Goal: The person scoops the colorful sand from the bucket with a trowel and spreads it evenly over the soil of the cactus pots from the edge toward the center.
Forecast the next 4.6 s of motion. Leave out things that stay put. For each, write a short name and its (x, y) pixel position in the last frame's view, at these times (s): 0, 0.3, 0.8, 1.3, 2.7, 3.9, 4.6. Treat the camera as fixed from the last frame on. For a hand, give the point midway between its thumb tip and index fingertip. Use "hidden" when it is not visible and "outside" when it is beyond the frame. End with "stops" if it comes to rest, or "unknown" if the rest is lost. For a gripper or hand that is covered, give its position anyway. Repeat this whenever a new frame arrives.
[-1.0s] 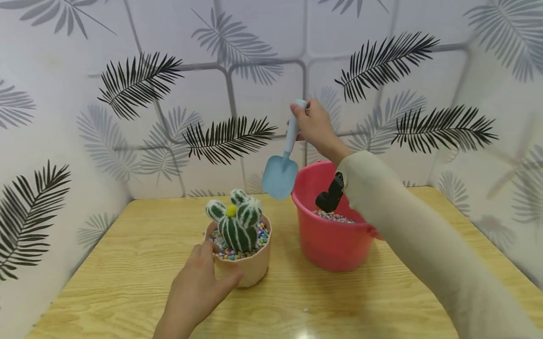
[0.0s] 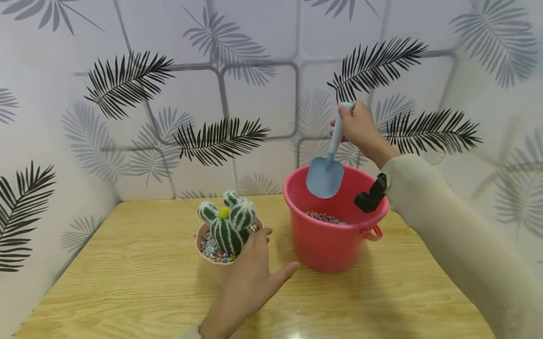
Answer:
light blue trowel: (329, 160) (336, 169) (337, 181) (336, 188) (337, 209) (330, 211) (338, 196)
left hand: (284, 239) (294, 223) (304, 205) stops
right hand: (337, 112) (339, 125) (332, 143) (331, 154) (332, 171) (323, 172) (335, 159)

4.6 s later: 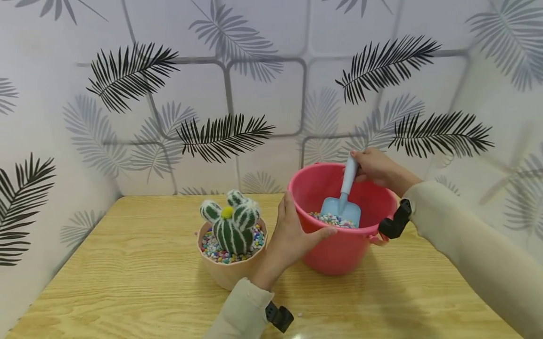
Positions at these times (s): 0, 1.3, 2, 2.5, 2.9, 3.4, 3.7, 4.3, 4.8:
light blue trowel: (344, 198) (337, 182) (329, 182) (319, 176) (303, 176) (290, 180) (286, 182) (281, 182) (278, 185)
left hand: (310, 202) (296, 228) (269, 242) (241, 246) (226, 238) stops
right hand: (342, 160) (341, 144) (331, 146) (324, 141) (309, 141) (296, 146) (292, 147) (289, 146) (287, 148)

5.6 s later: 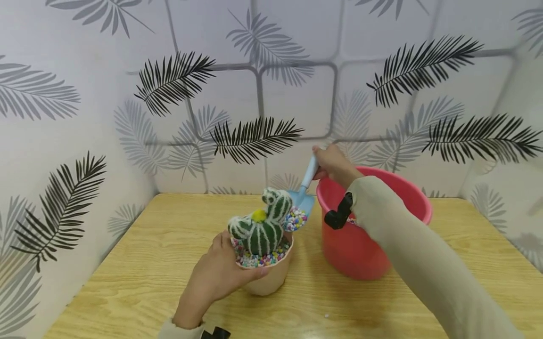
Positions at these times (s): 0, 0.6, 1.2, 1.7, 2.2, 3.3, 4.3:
light blue trowel: (302, 191) (299, 194) (298, 194) (299, 193) (302, 186) (361, 173) (373, 208)
right hand: (314, 152) (310, 154) (305, 154) (302, 149) (306, 140) (369, 123) (373, 169)

